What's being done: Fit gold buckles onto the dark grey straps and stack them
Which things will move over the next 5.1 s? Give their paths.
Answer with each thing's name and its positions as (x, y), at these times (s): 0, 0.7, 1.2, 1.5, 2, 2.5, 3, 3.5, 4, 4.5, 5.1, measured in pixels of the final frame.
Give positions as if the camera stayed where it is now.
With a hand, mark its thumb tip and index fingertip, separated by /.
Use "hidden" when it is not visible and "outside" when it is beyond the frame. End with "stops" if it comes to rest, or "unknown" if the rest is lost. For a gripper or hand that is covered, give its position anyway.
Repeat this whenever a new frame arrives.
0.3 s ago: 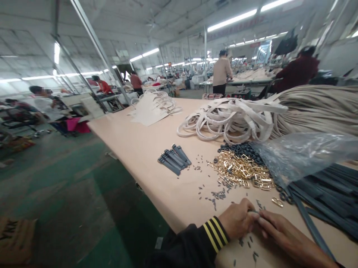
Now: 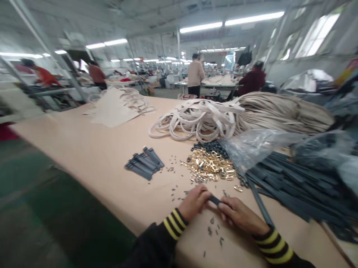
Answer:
dark grey strap with gold buckle: (215, 200) (135, 137) (132, 143) stops
dark grey strap: (260, 204) (262, 207) (235, 206) (232, 206) (227, 198) (227, 205) (238, 182) (226, 188) (224, 197) (223, 193) (228, 194)
left hand: (208, 191)/(207, 196) (160, 153)/(158, 150) (213, 180)/(212, 189) (210, 178)/(209, 186) (211, 179)/(210, 183) (207, 175)/(205, 185) (217, 183)/(217, 191) (214, 183)/(210, 188) (215, 183)/(212, 196) (218, 191)/(221, 194) (203, 175)/(208, 171)
right hand: (221, 205)/(224, 217) (257, 196)/(257, 195) (228, 201)/(231, 206) (226, 202)/(229, 207) (224, 199)/(222, 206) (223, 203)/(221, 211) (238, 183)/(237, 185) (237, 198)/(231, 198) (223, 200)/(222, 203) (222, 196)/(222, 200) (223, 196)/(226, 203)

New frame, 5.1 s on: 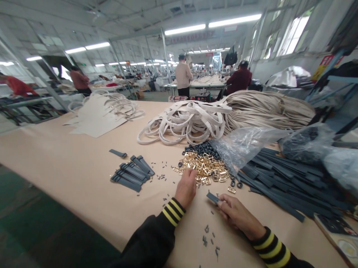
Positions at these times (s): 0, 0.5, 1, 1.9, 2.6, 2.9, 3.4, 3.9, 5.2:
dark grey strap: (219, 203) (220, 204) (222, 197) (217, 198) (220, 200) (217, 202) (228, 197) (226, 203) (227, 198)
small dark grey keeper loop: hidden hidden (213, 189) (217, 198) (220, 199) (217, 201) hidden hidden hidden
left hand: (196, 180)/(200, 176) (192, 173)/(194, 175) (213, 190)/(210, 193) (219, 199)/(216, 202) (198, 183)/(196, 183) (185, 175)/(186, 175) (190, 183)/(192, 185) (214, 206)/(216, 205) (218, 200)/(217, 203)
right hand: (217, 202)/(220, 209) (217, 203)/(219, 210) (222, 197)/(226, 206) (220, 201)/(219, 199) (221, 201)/(222, 205) (220, 202)/(221, 207) (219, 199)/(219, 202) (219, 206)/(218, 209) (220, 201)/(221, 203)

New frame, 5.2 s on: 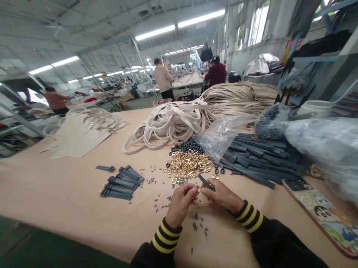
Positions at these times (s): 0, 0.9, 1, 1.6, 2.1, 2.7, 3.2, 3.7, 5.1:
dark grey strap: (209, 185) (199, 193) (198, 190) (195, 192) (198, 194) (198, 196) (200, 193) (205, 210) (216, 196)
gold buckle: (199, 189) (201, 197) (201, 194) (199, 196) (202, 196) (201, 197) hidden hidden (200, 197)
left hand: (198, 189)/(199, 191) (201, 191)/(198, 193) (201, 189)/(197, 191) (197, 192)/(199, 197) (203, 194)/(200, 199) (199, 195)/(199, 197) (189, 190)/(199, 195) (202, 209)/(198, 205) (204, 193)/(202, 197)
right hand: (202, 189)/(204, 190) (202, 195)/(203, 197) (202, 192)/(203, 191) (203, 196)/(203, 198) (204, 196)/(205, 197) (200, 197)/(205, 197) (202, 194)/(206, 201) (201, 205)/(207, 209) (216, 180)/(220, 184)

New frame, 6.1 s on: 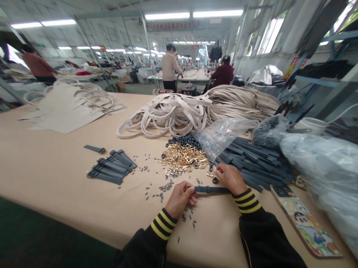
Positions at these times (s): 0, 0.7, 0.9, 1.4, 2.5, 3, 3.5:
dark grey strap: (211, 191) (198, 185) (197, 186) (192, 184) (202, 182) (202, 185) (201, 191)
small dark grey keeper loop: (208, 190) (198, 184) (197, 185) (193, 183) hidden hidden hidden
left hand: (197, 187)/(194, 191) (193, 183)/(191, 188) (193, 183)/(190, 187) (189, 181)/(187, 186) unknown
right hand: (217, 172)/(218, 173) (203, 186)/(199, 185) (200, 185)/(197, 184) (195, 184)/(194, 184) (192, 188)/(195, 189) (193, 185)/(196, 192) (208, 191)/(212, 196)

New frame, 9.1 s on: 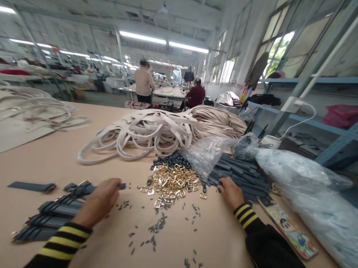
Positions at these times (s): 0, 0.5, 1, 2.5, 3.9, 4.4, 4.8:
dark grey strap: (217, 184) (206, 213) (205, 224) (202, 220) (203, 231) (202, 222) (201, 231)
left hand: (120, 192)/(123, 188) (186, 199)/(187, 204) (181, 196)/(181, 208) (190, 210)/(193, 214) (181, 200)/(179, 201) (181, 197)/(182, 195) (179, 196)/(177, 204)
right hand: (221, 186)/(221, 185) (200, 205)/(202, 208) (193, 210)/(193, 211) (191, 212)/(191, 215) (191, 215)/(186, 217) (193, 214)/(190, 219) (191, 212)/(187, 220)

